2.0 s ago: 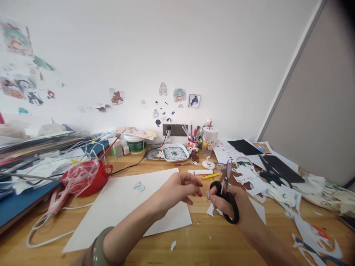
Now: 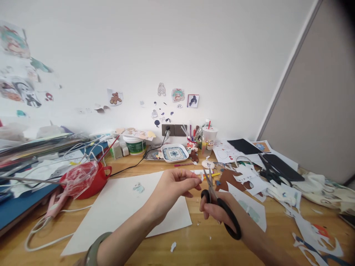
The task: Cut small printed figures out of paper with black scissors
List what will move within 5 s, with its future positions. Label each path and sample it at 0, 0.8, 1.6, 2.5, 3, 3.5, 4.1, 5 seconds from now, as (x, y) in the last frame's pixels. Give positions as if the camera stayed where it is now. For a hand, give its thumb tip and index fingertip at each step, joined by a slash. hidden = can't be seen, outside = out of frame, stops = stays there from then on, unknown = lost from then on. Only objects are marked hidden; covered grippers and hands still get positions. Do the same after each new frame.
right hand: (202, 204)/(204, 213) (199, 210)/(205, 215) stops

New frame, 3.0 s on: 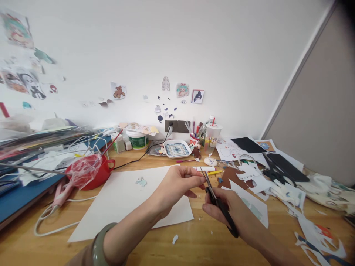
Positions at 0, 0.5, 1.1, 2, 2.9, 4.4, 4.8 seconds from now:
black-handled scissors: (213, 194) (213, 194) (213, 193) (213, 195) (213, 194) (212, 202) (212, 201)
left hand: (206, 178)/(206, 183) (205, 179)/(205, 183) (206, 178)/(205, 183) (206, 179)/(205, 183) (206, 179)/(205, 184) (200, 183)/(207, 180) (204, 180)/(206, 179)
right hand: (202, 204)/(211, 210) (203, 204)/(212, 209) (202, 204)/(214, 211) (202, 206)/(212, 212) (202, 207)/(215, 212) (202, 215)/(213, 226) (203, 212)/(213, 221)

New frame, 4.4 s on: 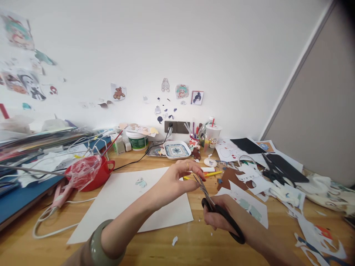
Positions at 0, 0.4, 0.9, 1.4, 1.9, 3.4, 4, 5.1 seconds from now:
black-handled scissors: (211, 203) (212, 202) (213, 199) (227, 184) (225, 186) (237, 189) (235, 189) (217, 198)
tiny printed paper cutout: (199, 182) (202, 180) (204, 176) (209, 188) (214, 205) (214, 190) (212, 185) (208, 177)
left hand: (199, 184)/(207, 181) (204, 181)/(206, 180) (203, 178)/(201, 177) (208, 188)/(206, 188) (213, 203)/(213, 204) (213, 191)/(210, 191) (211, 184)/(210, 185) (206, 177)/(203, 179)
right hand: (201, 216)/(213, 227) (202, 213)/(213, 223) (208, 210)/(206, 225) (216, 192)/(209, 197) (216, 200)/(216, 207) (215, 190)/(218, 196) (217, 192)/(216, 199) (207, 214)/(211, 220)

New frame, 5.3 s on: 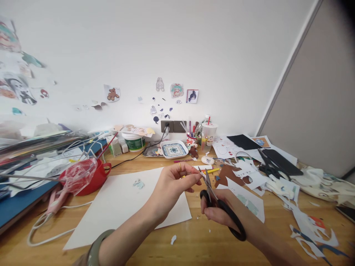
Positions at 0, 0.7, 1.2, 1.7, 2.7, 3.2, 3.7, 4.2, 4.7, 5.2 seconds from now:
right hand: (203, 210)/(208, 215) (201, 208)/(209, 212) (200, 207)/(209, 211) (200, 206)/(210, 210) (201, 205)/(213, 210) stops

